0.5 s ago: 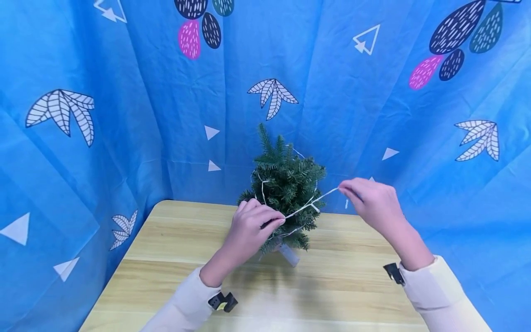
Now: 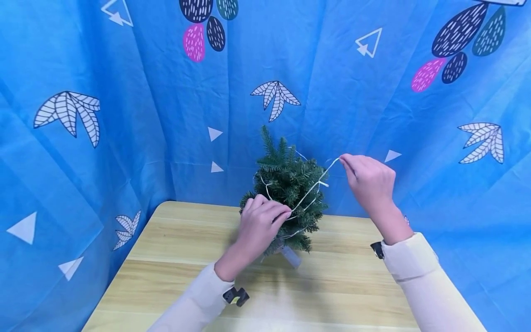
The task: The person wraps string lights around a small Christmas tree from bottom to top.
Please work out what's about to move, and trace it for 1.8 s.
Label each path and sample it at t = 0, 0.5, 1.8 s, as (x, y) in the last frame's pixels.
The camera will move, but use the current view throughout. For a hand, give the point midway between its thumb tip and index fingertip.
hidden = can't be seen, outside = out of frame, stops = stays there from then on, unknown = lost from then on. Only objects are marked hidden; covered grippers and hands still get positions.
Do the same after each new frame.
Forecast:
white string lights: (318, 183) (309, 176) (308, 176)
right hand: (339, 157) (320, 151) (317, 146)

